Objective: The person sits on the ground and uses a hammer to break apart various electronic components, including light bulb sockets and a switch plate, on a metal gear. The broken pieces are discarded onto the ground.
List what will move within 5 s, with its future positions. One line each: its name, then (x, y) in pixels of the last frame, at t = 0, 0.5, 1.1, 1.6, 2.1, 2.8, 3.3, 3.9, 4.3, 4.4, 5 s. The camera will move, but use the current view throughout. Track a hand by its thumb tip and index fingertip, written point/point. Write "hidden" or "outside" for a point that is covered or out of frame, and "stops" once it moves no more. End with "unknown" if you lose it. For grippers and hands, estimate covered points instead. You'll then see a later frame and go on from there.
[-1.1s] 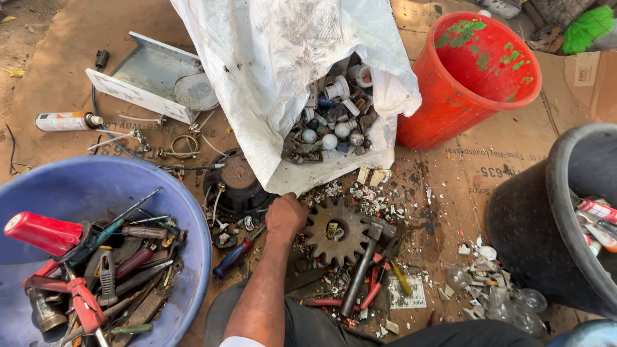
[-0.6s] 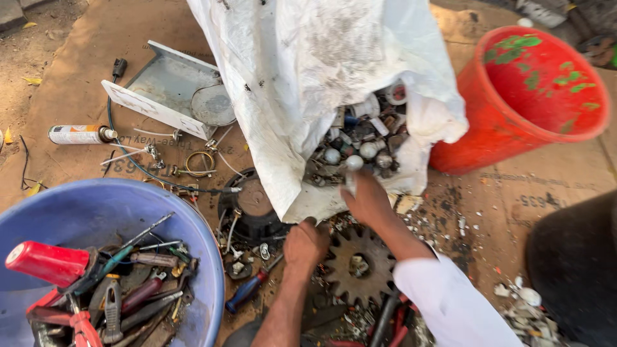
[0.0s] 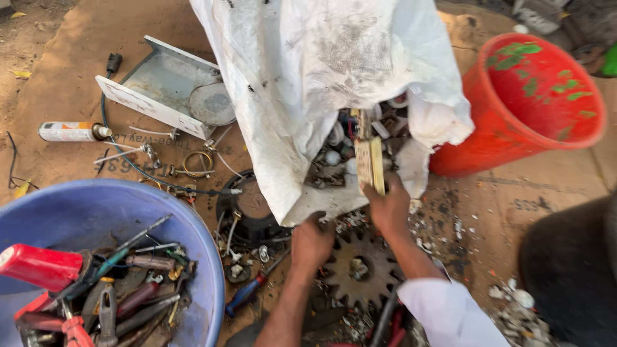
cream wired switch plate: (370, 164) (366, 280) (352, 269) (326, 264) (326, 269) (320, 284) (335, 277) (338, 290) stops
metal hammer: (386, 318) (386, 318) (385, 307) (385, 303) (377, 286) stops
yellow-handled screwdriver: (425, 322) (425, 322) (425, 322) (425, 322) (403, 328) (359, 341) (350, 330) (347, 330) (345, 328) (346, 329) (345, 323)
left hand: (334, 219)/(324, 212) (349, 257)/(351, 229) (334, 261)/(314, 244) (312, 245)/(307, 237) (307, 255)/(304, 252) (310, 260)/(325, 257) (322, 260)/(338, 263) (337, 275)/(351, 268) (339, 276)/(346, 269) (341, 277)/(346, 269) (348, 283)/(341, 261)
right hand: (365, 186)/(377, 181) (369, 328)/(370, 305) (367, 316)/(383, 300) (371, 323)/(376, 315) (412, 309)/(420, 305) (357, 346)/(356, 319) (351, 344)/(345, 317) (352, 338)/(340, 318) (351, 338)/(341, 316) (351, 338)/(341, 317) (351, 329)/(344, 317)

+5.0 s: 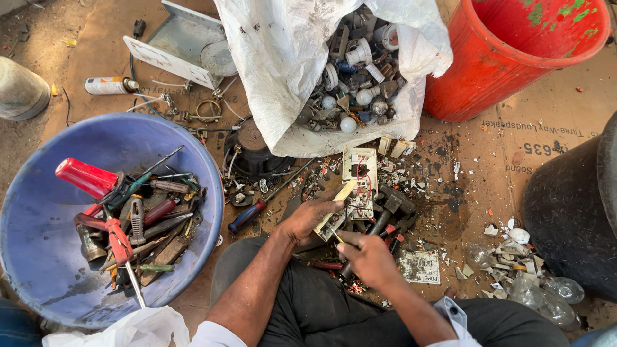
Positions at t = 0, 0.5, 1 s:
left hand: (342, 203)/(341, 192) (341, 204)/(340, 188) (328, 187)/(345, 194)

